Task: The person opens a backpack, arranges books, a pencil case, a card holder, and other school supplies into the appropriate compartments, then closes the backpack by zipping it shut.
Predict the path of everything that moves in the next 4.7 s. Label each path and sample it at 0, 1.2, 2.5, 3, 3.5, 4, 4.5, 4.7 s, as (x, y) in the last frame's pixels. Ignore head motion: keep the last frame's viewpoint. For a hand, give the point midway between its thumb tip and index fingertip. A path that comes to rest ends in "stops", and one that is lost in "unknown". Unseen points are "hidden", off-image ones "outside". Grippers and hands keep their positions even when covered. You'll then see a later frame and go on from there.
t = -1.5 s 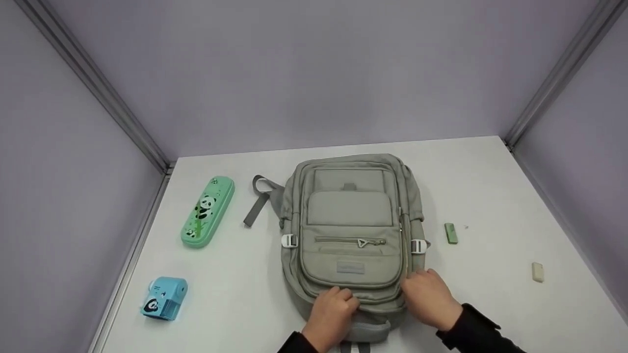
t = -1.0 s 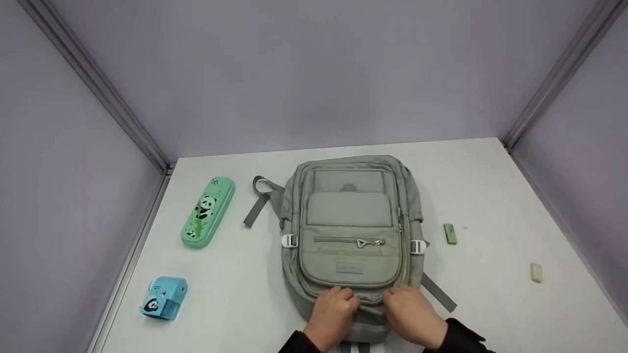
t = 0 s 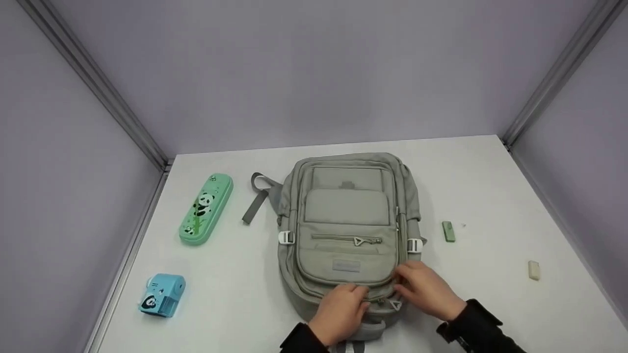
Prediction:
gray-green backpack: (348, 241) (349, 240) (349, 241) (356, 240) (361, 240) stops
left hand: (371, 298) (392, 307) (282, 281) (328, 281) (345, 292) (316, 281) (301, 250) (300, 235)
right hand: (393, 282) (396, 254) (405, 247) (383, 267) (367, 290) stops

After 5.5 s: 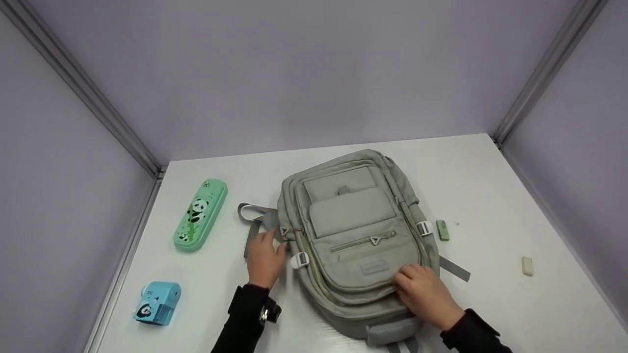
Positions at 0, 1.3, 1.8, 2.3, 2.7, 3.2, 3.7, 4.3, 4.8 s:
blue panda pencil sharpener: (158, 303) (158, 303) (158, 303) (158, 303) (158, 301) (205, 292) (335, 282) (348, 251) (345, 240)
left hand: (284, 235) (331, 229) (321, 246) (180, 269) (167, 289) (209, 284) (334, 279) (349, 241) (341, 254)
right hand: (396, 283) (407, 213) (412, 205) stops

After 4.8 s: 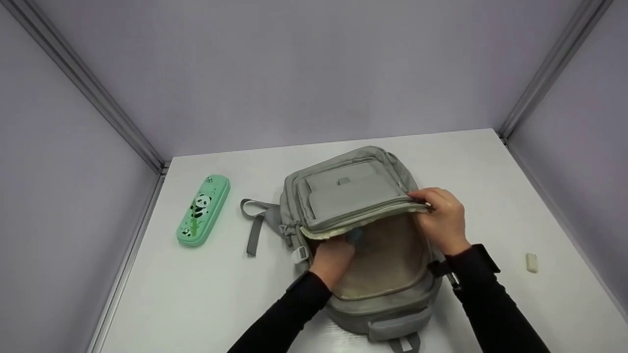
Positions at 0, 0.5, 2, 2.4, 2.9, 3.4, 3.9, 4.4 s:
green panda pencil case: (203, 211) (203, 211) (206, 221) (229, 227) (358, 282) (380, 253) (384, 244) (378, 257)
left hand: (343, 250) (306, 249) (198, 238) (212, 251) (318, 299) (378, 275) (381, 254) (357, 287)
right hand: (415, 197) (415, 198) (417, 203) (417, 202) (417, 203) (418, 205) (418, 208) (422, 221)

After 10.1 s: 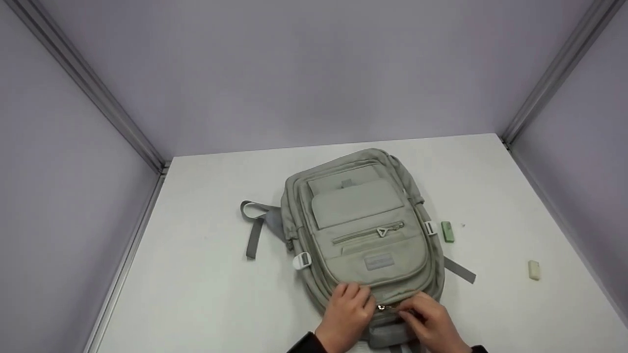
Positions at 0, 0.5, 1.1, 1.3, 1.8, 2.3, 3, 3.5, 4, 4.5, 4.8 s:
right hand: (397, 308) (430, 271) (433, 226) (425, 209) (415, 186) (411, 184) (406, 189) (418, 202) (432, 244) (433, 277) (433, 282)

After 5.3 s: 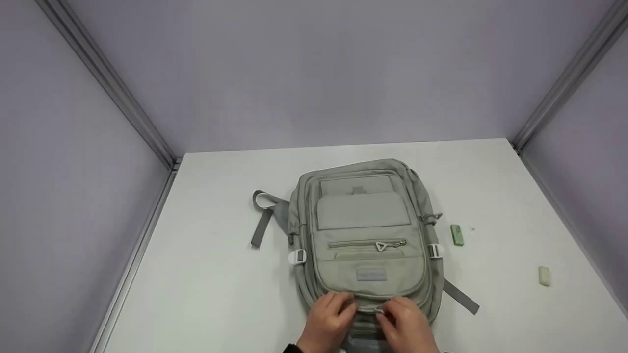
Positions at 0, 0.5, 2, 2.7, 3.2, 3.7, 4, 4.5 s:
left hand: (356, 302) (364, 308) (305, 272) (299, 225) (323, 256) (339, 270) (334, 242) unknown
right hand: (379, 312) (398, 295) (405, 287) (403, 287) (407, 282) (410, 251) (419, 241) unknown

